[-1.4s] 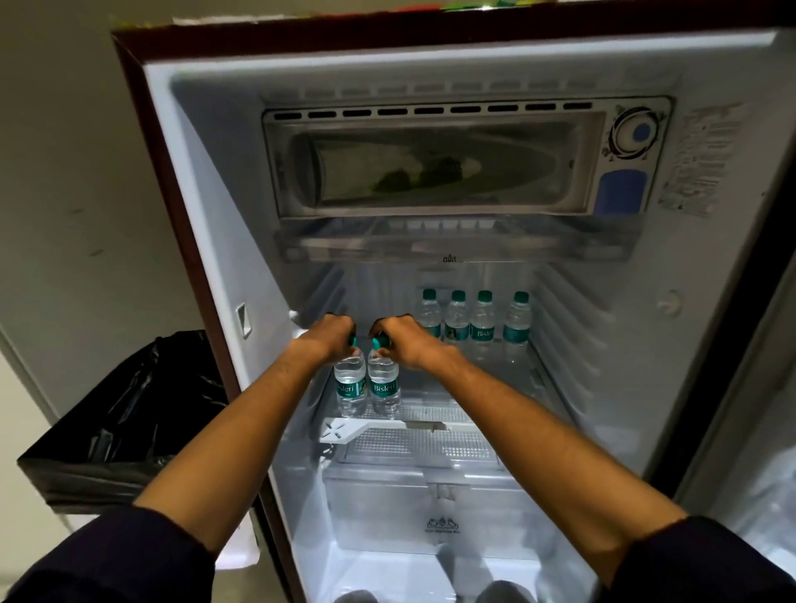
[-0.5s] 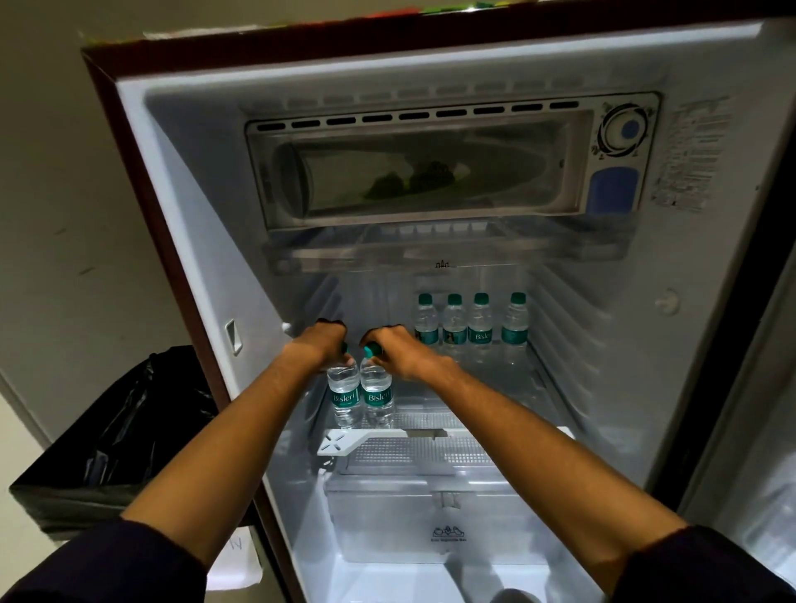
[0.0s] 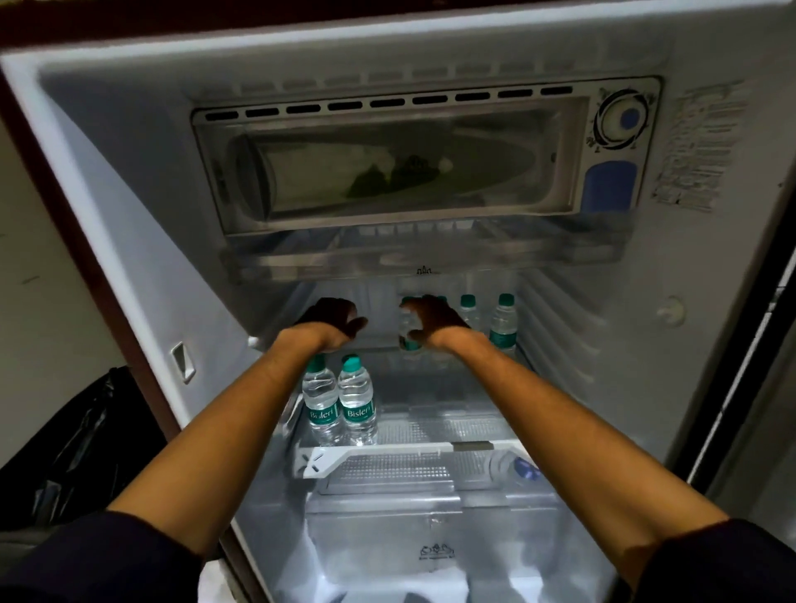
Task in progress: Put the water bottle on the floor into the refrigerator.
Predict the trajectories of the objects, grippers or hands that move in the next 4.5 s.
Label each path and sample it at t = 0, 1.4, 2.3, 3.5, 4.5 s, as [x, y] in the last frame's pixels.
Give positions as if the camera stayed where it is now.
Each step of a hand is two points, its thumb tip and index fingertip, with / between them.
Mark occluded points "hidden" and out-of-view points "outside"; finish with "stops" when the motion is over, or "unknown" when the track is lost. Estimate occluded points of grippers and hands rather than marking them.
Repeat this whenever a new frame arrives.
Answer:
small water bottle with teal cap: [410, 327] [401, 371] [402, 401] [403, 392] [403, 392]
small water bottle with teal cap: hidden [435, 367] [438, 394] stops
small water bottle with teal cap: [468, 318] [468, 318] [468, 318] [468, 318] [471, 368]
small water bottle with teal cap: [504, 327] [504, 327] [504, 327] [501, 328] [504, 351]
left hand: [365, 318]/[353, 314] [412, 339]/[400, 333] [417, 370]/[397, 359] [462, 327]/[476, 290] [474, 337]/[486, 325]
right hand: [408, 335]/[401, 301] [436, 337]/[428, 315] [446, 357]/[426, 340] [502, 310]/[504, 294] [500, 327]/[493, 309]

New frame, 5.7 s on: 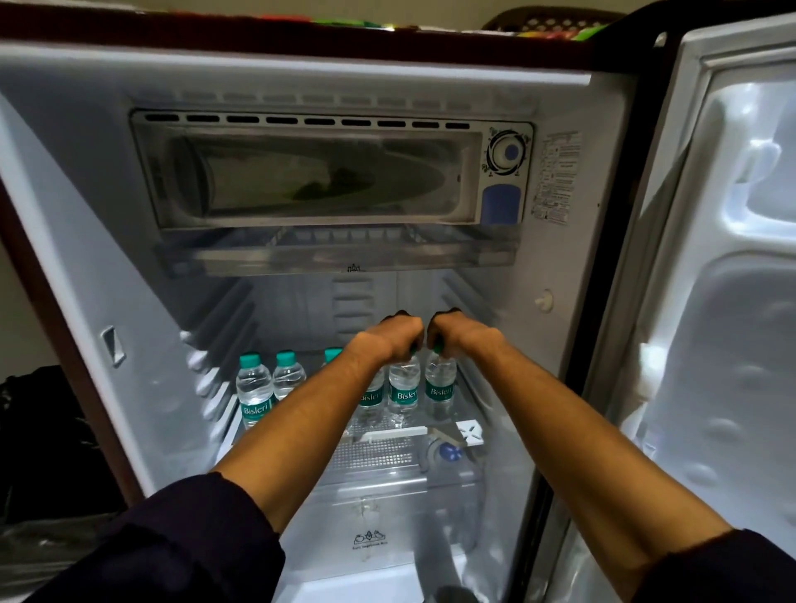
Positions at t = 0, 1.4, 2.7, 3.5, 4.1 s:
left hand: [405, 355]/[415, 347] [407, 366]/[409, 326] outside outside outside
right hand: [442, 355]/[434, 346] [432, 357]/[424, 321] outside outside outside

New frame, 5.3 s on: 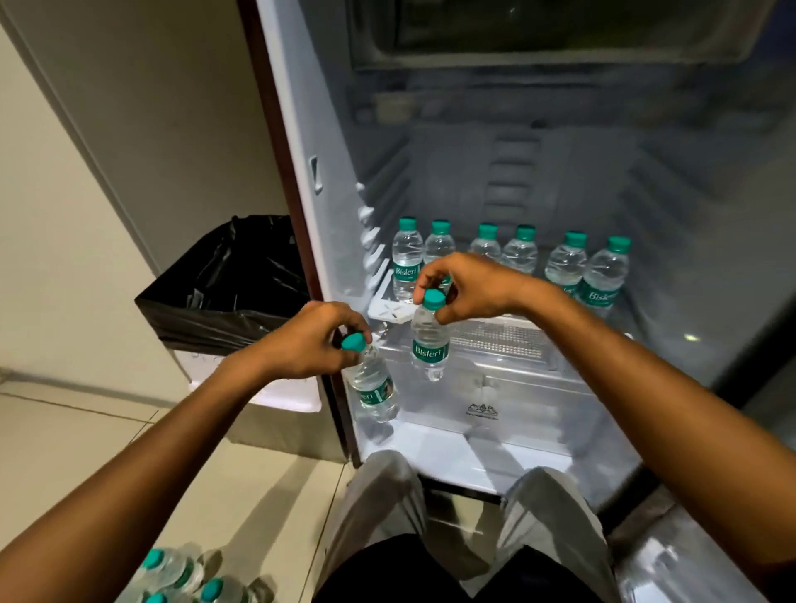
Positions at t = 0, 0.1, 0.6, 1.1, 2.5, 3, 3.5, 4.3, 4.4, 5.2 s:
small water bottle with teal cap: [369, 377] [387, 364] [435, 243] [429, 161] [418, 218] [417, 225] stops
small water bottle with teal cap: [430, 336] [445, 318] [498, 215] [482, 175] [445, 220] [447, 227] stops
left hand: [359, 358]/[371, 341] [380, 341]/[387, 323] [438, 223]/[436, 196] [425, 179]/[420, 156] [423, 214]/[422, 202] [415, 210]/[418, 209] [430, 197]/[426, 171] [424, 302]/[404, 250] [415, 329]/[392, 278] [259, 554]/[236, 523]
right hand: [435, 320]/[415, 301] [449, 303]/[433, 283] [507, 203]/[503, 179] [482, 193]/[479, 179] [444, 212]/[435, 197] [448, 211]/[437, 205] [448, 203]/[439, 180] [430, 280]/[451, 230] [418, 309]/[436, 260] [266, 527]/[260, 474]

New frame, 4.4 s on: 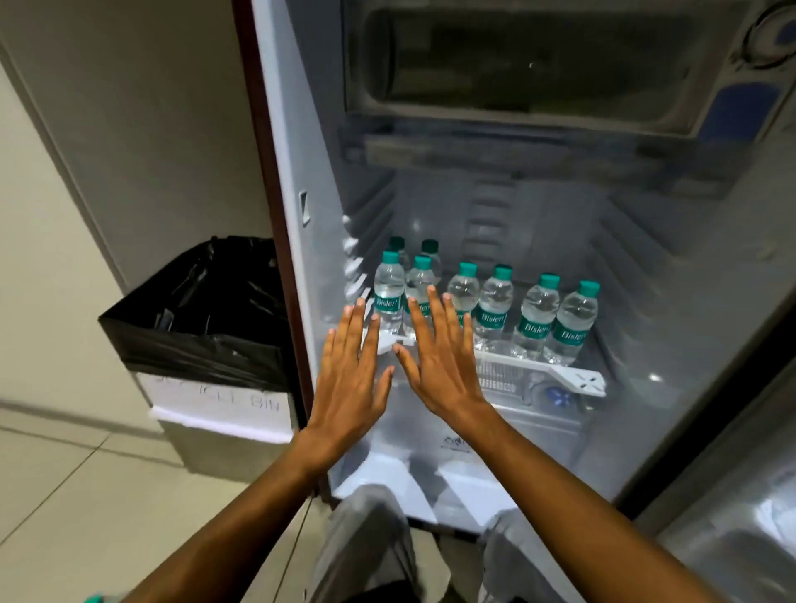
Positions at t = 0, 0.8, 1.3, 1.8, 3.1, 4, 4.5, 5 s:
small water bottle with teal cap: hidden outside outside outside [216, 547] [358, 433] [407, 385] [437, 289]
small water bottle with teal cap: hidden hidden outside outside [280, 506] [400, 431] [442, 396] [490, 285]
left hand: [393, 365]/[372, 313] outside/[187, 574] outside outside [223, 533]/[216, 518] [372, 403]/[356, 395] [422, 372]/[414, 357] [452, 273]/[435, 259]
right hand: [396, 345]/[415, 298] [221, 578]/[220, 518] outside outside [275, 499]/[275, 481] [393, 406]/[391, 397] [435, 369]/[436, 359] [481, 272]/[485, 255]

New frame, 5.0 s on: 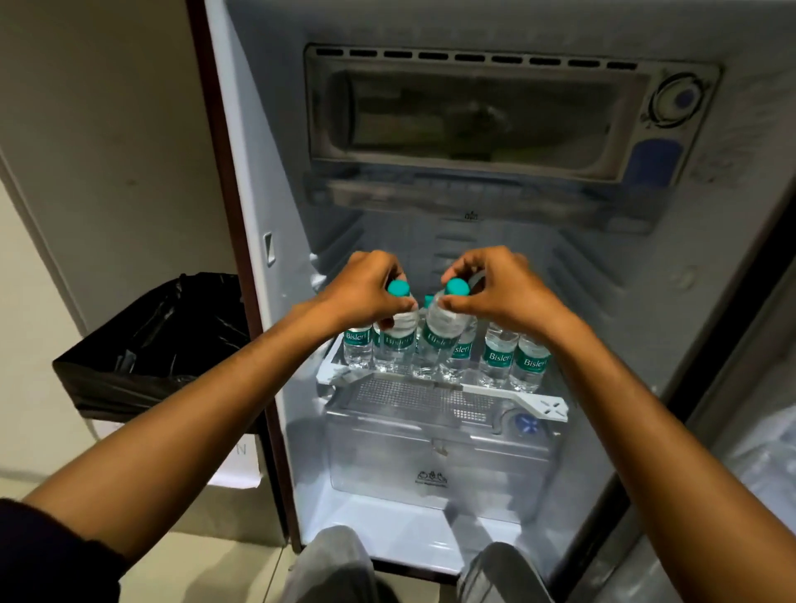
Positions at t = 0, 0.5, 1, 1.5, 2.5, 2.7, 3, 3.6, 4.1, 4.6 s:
small water bottle with teal cap: [398, 321] [419, 250] [435, 265] [434, 284] [424, 301] stops
small water bottle with teal cap: [446, 316] [469, 258] [467, 262] [464, 284] [461, 299] stops
left hand: [414, 304]/[398, 291] [434, 257]/[420, 239] [442, 261]/[430, 260] [448, 267]/[440, 266] [443, 290]/[430, 273] [444, 274]/[432, 258] [443, 273]/[432, 254] [376, 376]/[352, 329] [316, 516]/[291, 469] outside
right hand: [440, 303]/[444, 287] [468, 273]/[472, 252] [468, 263]/[471, 246] [463, 266]/[464, 252] [454, 289]/[458, 275] [460, 273]/[468, 259] [453, 268]/[471, 234] [388, 368]/[408, 321] [308, 492]/[321, 435] outside/[160, 598]

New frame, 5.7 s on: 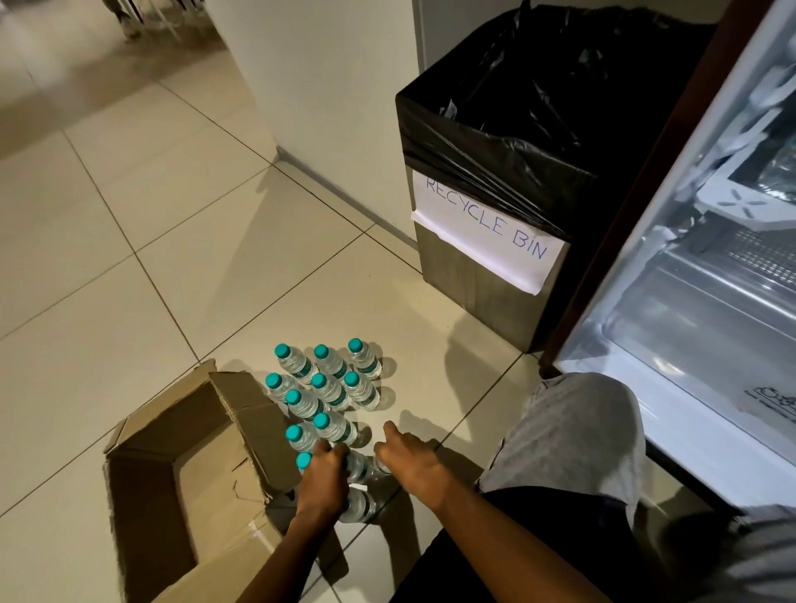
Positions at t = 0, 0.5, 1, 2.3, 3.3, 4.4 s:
small water bottle with teal cap: [356, 466] [392, 435] [494, 355] hidden hidden outside
small water bottle with teal cap: [383, 463] [435, 420] [547, 345] hidden hidden outside
left hand: [346, 472]/[351, 453] [377, 433]/[386, 414] [465, 342]/[483, 327] unknown
right hand: [409, 454]/[388, 437] [445, 413]/[432, 404] [546, 333]/[533, 317] unknown

